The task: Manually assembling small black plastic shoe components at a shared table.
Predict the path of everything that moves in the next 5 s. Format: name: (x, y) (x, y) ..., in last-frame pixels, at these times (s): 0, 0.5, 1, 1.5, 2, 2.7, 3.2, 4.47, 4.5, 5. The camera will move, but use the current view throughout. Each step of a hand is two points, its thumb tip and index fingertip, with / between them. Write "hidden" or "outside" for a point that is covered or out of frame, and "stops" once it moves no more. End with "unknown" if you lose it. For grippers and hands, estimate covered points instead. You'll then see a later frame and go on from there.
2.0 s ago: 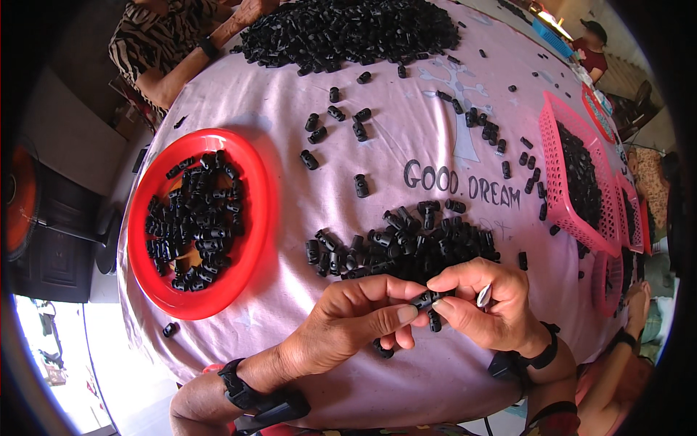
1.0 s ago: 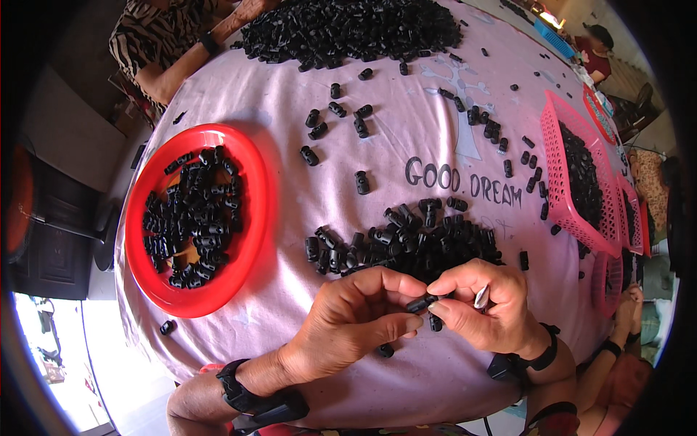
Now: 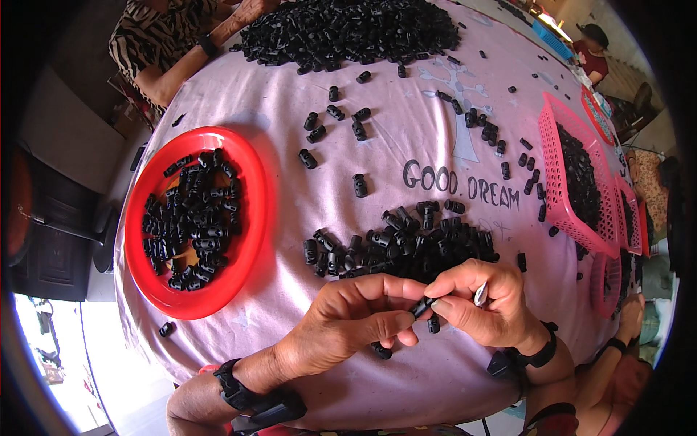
small black plastic piece: (421, 306) (428, 305) (234, 229) hidden hidden hidden hidden hidden hidden hidden
small black plastic piece: (381, 350) (381, 350) (381, 350) (381, 350) (385, 324) (419, 300) (421, 309) (399, 286) (408, 295) (403, 295)
small metal blade tool: (480, 294) (483, 304) (413, 358) (435, 276) (437, 297) (470, 295) (469, 306) (451, 310) (452, 310) (447, 316)
left hand: (406, 318)/(421, 290) (414, 324)/(423, 294) (232, 253)/(234, 225) (294, 328)/(293, 302) (377, 331)/(378, 312) (395, 298)/(409, 288) (407, 315)/(414, 303) (390, 296)/(401, 282) (396, 303)/(407, 289) (396, 304)/(406, 287)
right hand: (440, 304)/(433, 289) (441, 306)/(436, 288) (406, 360)/(390, 335) (439, 284)/(429, 254) (431, 305)/(429, 283) (434, 305)/(423, 280) (433, 312)/(419, 292) (416, 341)/(446, 308) (416, 342)/(447, 309) (415, 349)/(450, 312)

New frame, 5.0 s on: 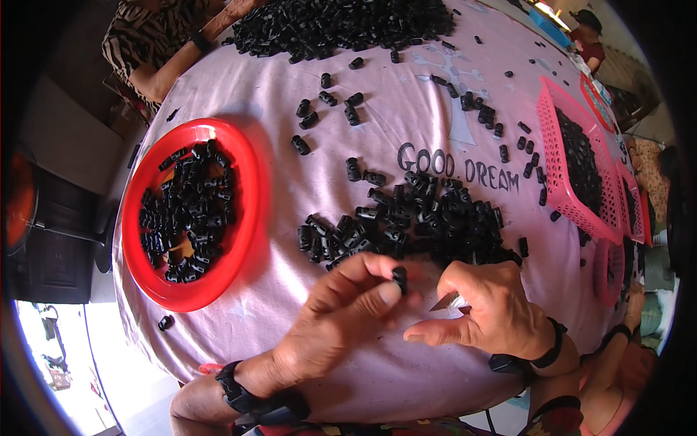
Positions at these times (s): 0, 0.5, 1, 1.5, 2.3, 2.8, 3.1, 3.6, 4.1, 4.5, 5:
small black plastic piece: (400, 280) (418, 308) stops
left hand: (394, 289)/(404, 273) (408, 313)/(422, 303) (404, 307)/(419, 297) (405, 307)/(419, 299) (407, 306)/(422, 298) (411, 305)/(424, 299) (408, 304)/(424, 299) (409, 305)/(427, 301) (410, 306)/(425, 302) (411, 304)/(430, 302) (410, 303)/(424, 304)
right hand: (415, 337)/(450, 298) (415, 344)/(455, 302) (411, 336)/(455, 297) (408, 339)/(459, 300) (407, 336)/(461, 301) (407, 337)/(463, 303) (408, 338)/(464, 303) (409, 333)/(461, 300) (407, 336)/(462, 306) stops

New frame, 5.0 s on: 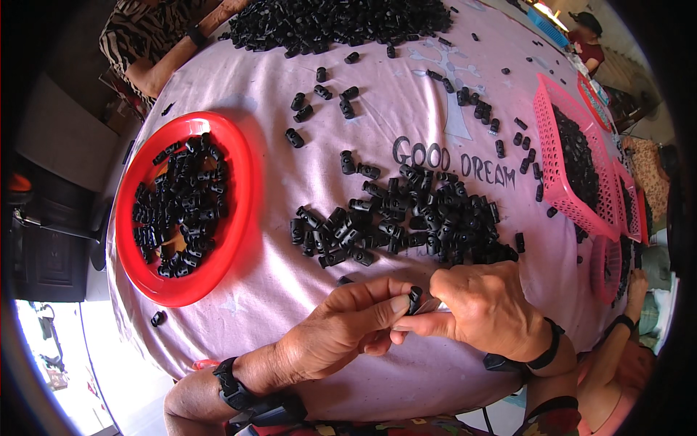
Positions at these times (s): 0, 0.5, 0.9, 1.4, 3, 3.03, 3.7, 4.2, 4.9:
small metal blade tool: (432, 305) (453, 307) (462, 305) (462, 317) (433, 297) stops
left hand: (406, 298)/(420, 300) (397, 296)/(421, 295) (388, 288)/(414, 277) (395, 292)/(417, 273) (400, 296)/(422, 278) (400, 296)/(422, 278) (404, 299)/(424, 279) stops
right hand: (403, 330)/(457, 302) (433, 314)/(426, 285) (423, 312)/(435, 287) (405, 319)/(423, 288) (405, 329)/(453, 294) (405, 328)/(453, 293) (406, 328)/(454, 293) (407, 328)/(455, 296) (404, 336)/(453, 298)

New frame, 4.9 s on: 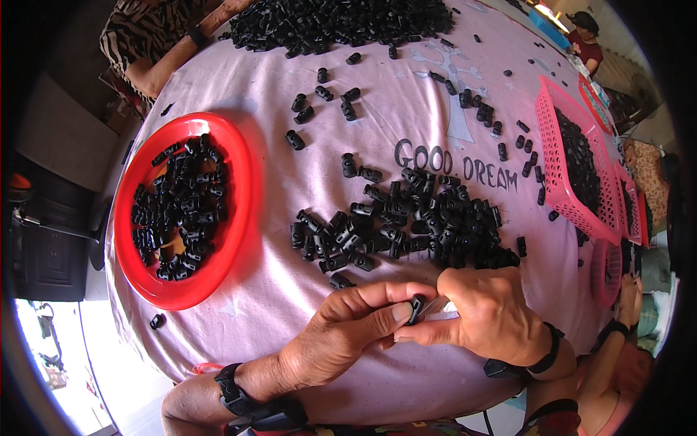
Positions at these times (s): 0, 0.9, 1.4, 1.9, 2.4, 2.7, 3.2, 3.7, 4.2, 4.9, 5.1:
small black plastic piece: (416, 308) (412, 308) (410, 298) (409, 299) (405, 296) (407, 300) (411, 307) stops
small metal blade tool: (437, 305) (436, 307) (459, 311) (462, 315) (448, 352) (460, 318) (437, 301) stops
left hand: (406, 309)/(426, 289) (404, 305)/(423, 285) (391, 291)/(412, 280) (392, 293)/(413, 284) (395, 300)/(417, 287) (398, 300)/(420, 284) (399, 307)/(419, 289) (407, 303)/(424, 286) stops
right hand: (405, 341)/(455, 303) (406, 337)/(450, 300) (431, 312)/(428, 283) (420, 317)/(430, 296) (424, 317)/(422, 298) (413, 327)/(437, 307) (404, 340)/(441, 296) (406, 338)/(449, 298) (405, 339)/(453, 300) unknown

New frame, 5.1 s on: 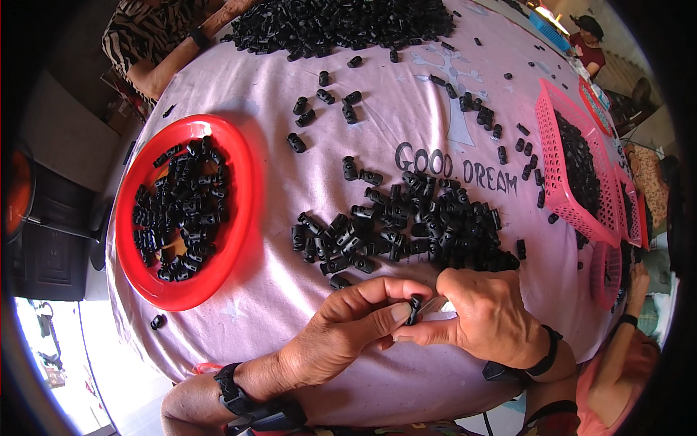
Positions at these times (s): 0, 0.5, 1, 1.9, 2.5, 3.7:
small metal blade tool: (437, 304) (437, 305) (437, 306) (455, 301) (459, 317) (442, 307)
right hand: (407, 340)/(453, 303) (406, 339)/(454, 303) (404, 341)/(454, 303) (415, 332)/(446, 292) (431, 319)/(427, 296) (406, 343)/(448, 301)

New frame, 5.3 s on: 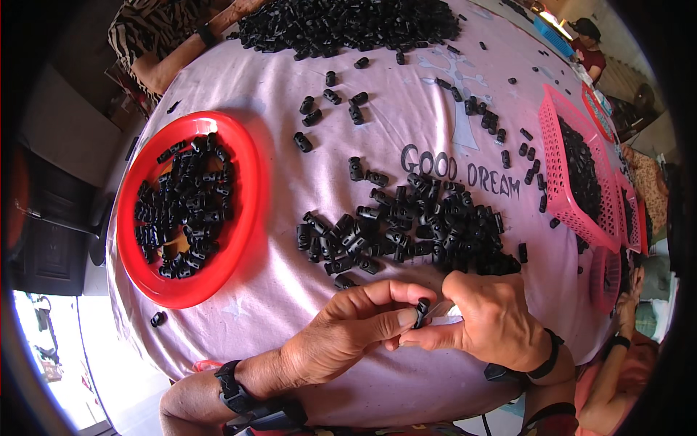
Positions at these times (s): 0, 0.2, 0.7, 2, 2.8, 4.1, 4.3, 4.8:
small black plastic piece: (421, 312) (418, 310) (420, 294) (411, 305) (416, 311) stops
small metal blade tool: (443, 310) (450, 317) (476, 302) (468, 329) (439, 306) stops
left hand: (409, 317)/(426, 294) (410, 311)/(427, 290) (400, 297)/(419, 281) (403, 299)/(424, 284) (408, 308)/(431, 285) stops
right hand: (411, 344)/(457, 306) (415, 343)/(448, 303) (439, 312)/(436, 282) (419, 332)/(438, 310) (407, 347)/(446, 301) unknown

